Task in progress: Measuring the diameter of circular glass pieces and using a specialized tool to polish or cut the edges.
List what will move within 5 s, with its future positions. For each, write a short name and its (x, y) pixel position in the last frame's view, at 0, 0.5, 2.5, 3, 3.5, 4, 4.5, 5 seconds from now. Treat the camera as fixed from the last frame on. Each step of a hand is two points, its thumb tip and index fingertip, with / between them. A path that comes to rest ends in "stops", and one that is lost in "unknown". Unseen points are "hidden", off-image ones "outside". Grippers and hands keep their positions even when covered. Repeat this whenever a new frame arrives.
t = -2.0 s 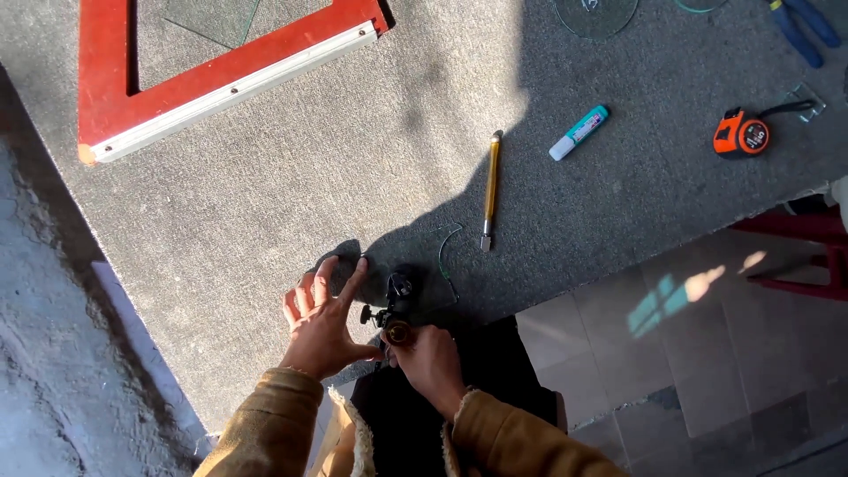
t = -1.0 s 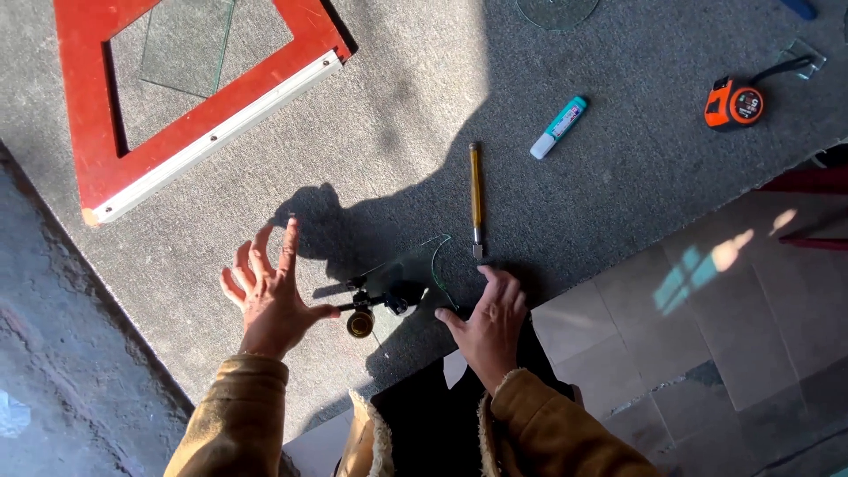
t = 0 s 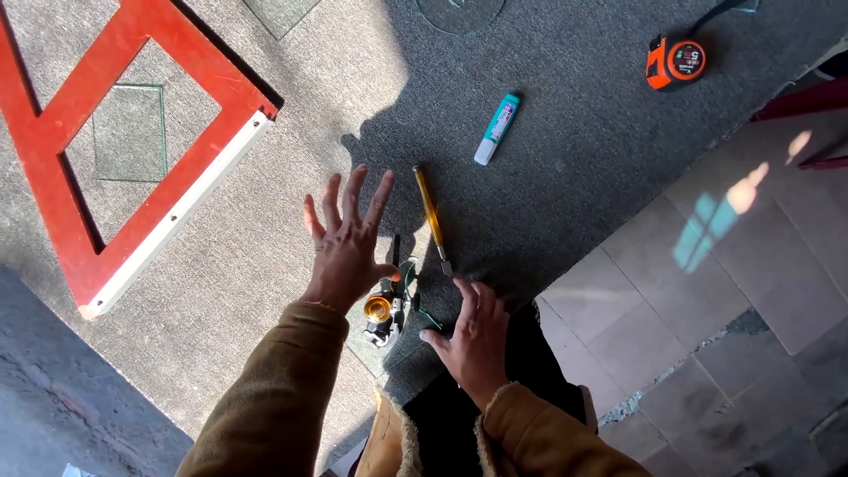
circle glass cutter with suction base and brass knob: (384, 310) (395, 308) (419, 89) (419, 89) (419, 89) hidden hidden hidden
clear glass piece with circular outline: (390, 322) (393, 326) hidden hidden (422, 330) (420, 362) (410, 376) (410, 378)
glass pliers with blue and yellow handles: hidden hidden outside outside (554, 410) (486, 452) (471, 425) (502, 416)
left hand: (393, 277)/(389, 173) (406, 280)/(406, 179) unknown
right hand: (423, 337)/(457, 279) (434, 340)/(456, 279) outside outside (554, 388)/(564, 404) (516, 433)/(492, 402) (498, 423)/(491, 405) (530, 418)/(522, 389)

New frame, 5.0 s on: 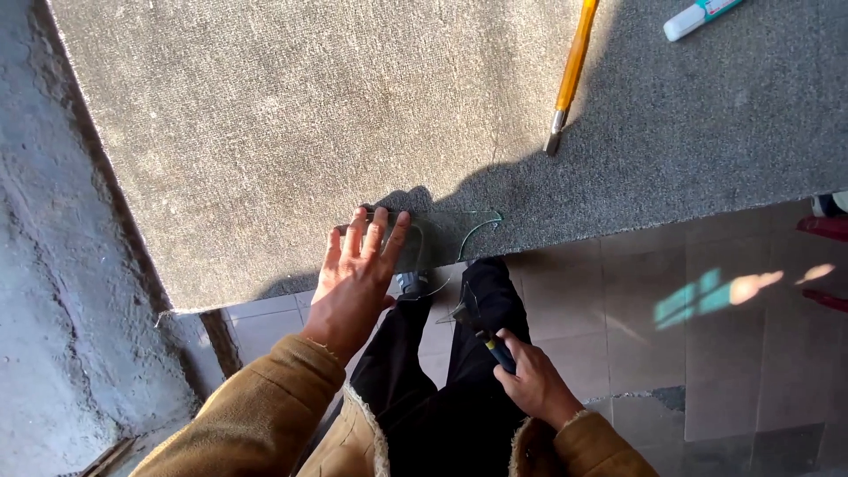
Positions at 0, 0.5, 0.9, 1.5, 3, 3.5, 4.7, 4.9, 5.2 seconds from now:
glass pliers with blue and yellow handles: (489, 342) (493, 319) (484, 304) (484, 297) (483, 296) (475, 302) (478, 317) (478, 317) (485, 319)
left hand: (386, 301)/(403, 216) (345, 254)/(414, 224) (347, 250)/(417, 221) (347, 254)/(415, 221) (346, 252)/(415, 221) (408, 308)/(372, 213) (366, 263)/(438, 234) (362, 259)/(437, 234) (370, 262)/(438, 236)
right hand: (497, 364)/(498, 335) (509, 348)/(495, 313) (503, 331)/(485, 297) (498, 317)/(491, 314) (500, 316)/(488, 312) (495, 329)/(477, 309) (501, 335)/(482, 315) (500, 335)/(487, 324) (509, 336)/(494, 320)

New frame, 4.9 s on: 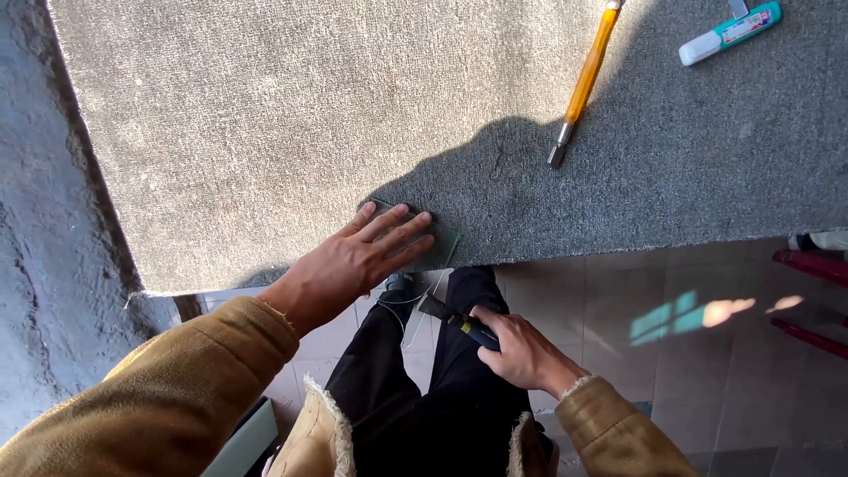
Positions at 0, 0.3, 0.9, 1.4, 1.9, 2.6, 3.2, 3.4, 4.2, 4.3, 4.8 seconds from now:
clear glass piece with circular outline: (404, 258) (403, 258) (404, 240) (410, 243) (407, 244) (406, 243) (407, 249) (405, 248) (419, 246) (421, 249) (421, 257)
glass pliers with blue and yellow handles: (465, 326) (472, 328) (475, 316) (469, 313) (471, 312) (467, 315) (475, 315) (475, 314) (472, 335) (482, 327) (469, 323)
left hand: (352, 258)/(433, 240) (360, 261)/(433, 242) (412, 300)/(413, 199) (391, 294)/(431, 211) (387, 289)/(430, 211) (365, 265)/(435, 217) (376, 298)/(378, 249) (368, 301)/(377, 248) (448, 292)/(411, 222) (439, 300)/(418, 227) (386, 295)/(410, 239)
right hand: (486, 346)/(474, 334) (494, 348)/(481, 330) (489, 341)/(477, 302) (485, 337)/(472, 317) (484, 334)/(469, 319) (483, 340)/(463, 312) (490, 341)/(477, 326) (490, 340)/(476, 324) (487, 361)/(470, 331) (493, 356)/(481, 318) (482, 348)/(467, 316)

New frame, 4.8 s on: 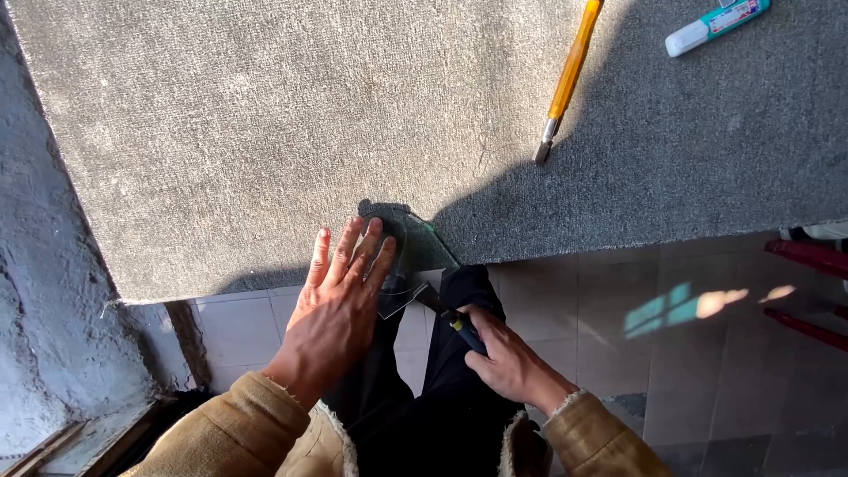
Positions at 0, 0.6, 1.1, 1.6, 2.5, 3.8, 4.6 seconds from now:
clear glass piece with circular outline: (404, 258) (401, 257) (401, 257) (401, 256) (400, 249) (381, 253) (380, 253)
glass pliers with blue and yellow handles: (457, 323) (458, 322) (469, 319) (473, 317) (482, 313) (440, 323) (443, 325)
left hand: (369, 298)/(392, 240) (353, 294)/(395, 240) (364, 298)/(396, 242) (360, 294)/(402, 243) (409, 296)/(404, 256) (383, 318)/(404, 227) (386, 308)/(404, 226)
right hand: (470, 349)/(455, 316) (471, 348)/(456, 328) (480, 349)/(457, 305) (488, 345)/(471, 328) (496, 341)/(492, 328) (456, 350)/(446, 329) (454, 351)/(441, 332)

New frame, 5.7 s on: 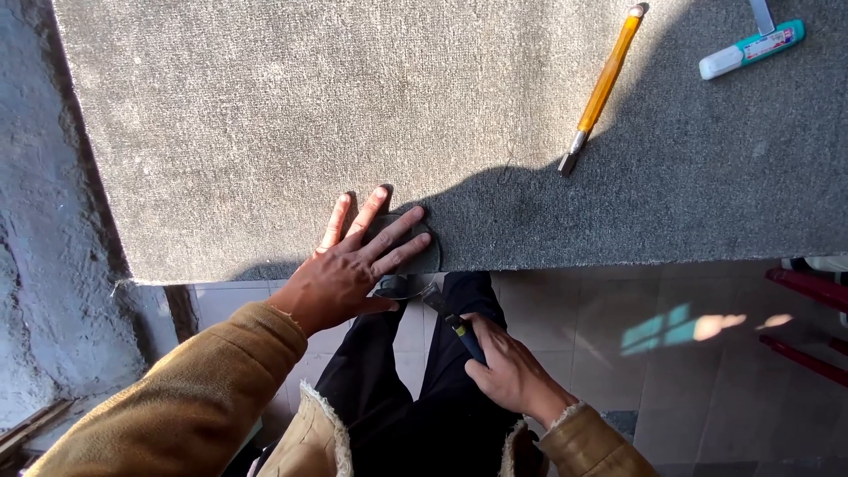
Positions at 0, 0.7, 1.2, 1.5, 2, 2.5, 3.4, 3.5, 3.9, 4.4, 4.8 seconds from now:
clear glass piece with circular outline: (400, 256) (401, 255) (404, 253) (404, 244) (405, 238) (294, 313) hidden hidden hidden hidden outside
glass pliers with blue and yellow handles: (460, 329) (463, 328) (480, 340) (499, 350) (526, 363) (526, 411) outside outside outside outside outside
left hand: (400, 310)/(432, 235) (401, 312)/(432, 235) (404, 307)/(432, 232) (417, 301)/(403, 222) (380, 269)/(376, 283) (250, 350)/(249, 352) unknown
right hand: (472, 358)/(459, 328) (486, 363)/(479, 348) (495, 375)/(495, 369) (509, 390)/(499, 382) (525, 399)/(523, 394) (513, 441)/(502, 418) outside outside outside outside outside

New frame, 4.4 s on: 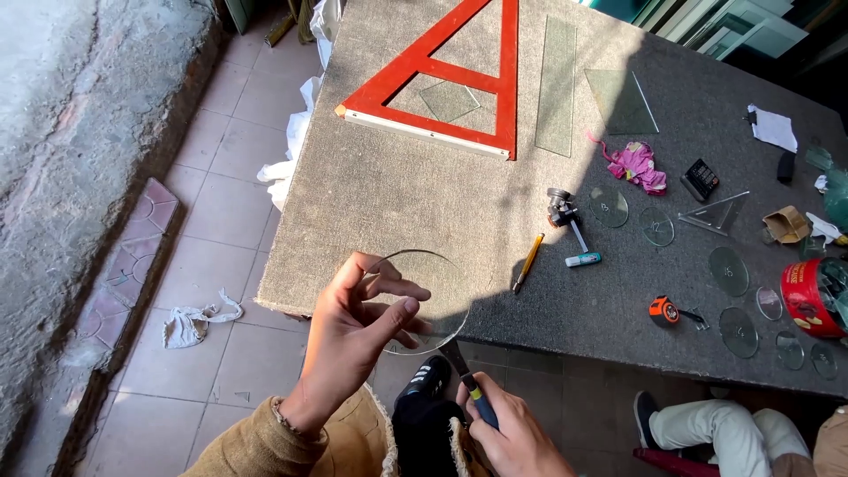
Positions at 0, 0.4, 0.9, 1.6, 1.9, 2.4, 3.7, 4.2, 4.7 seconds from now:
clear glass piece with circular outline: (413, 301) (386, 305) (397, 299) (398, 310) stops
glass pliers with blue and yellow handles: (474, 392) (483, 390) (496, 432) (420, 395) (408, 386) (406, 379) stops
left hand: (416, 300)/(395, 292) (398, 305)/(391, 292) (406, 308)/(415, 288) (403, 334)/(417, 298) stops
right hand: (472, 412)/(462, 405) (478, 428)/(471, 419) (490, 466)/(481, 455) (422, 416)/(413, 399) (411, 411)/(401, 385) (406, 399)/(398, 385) stops

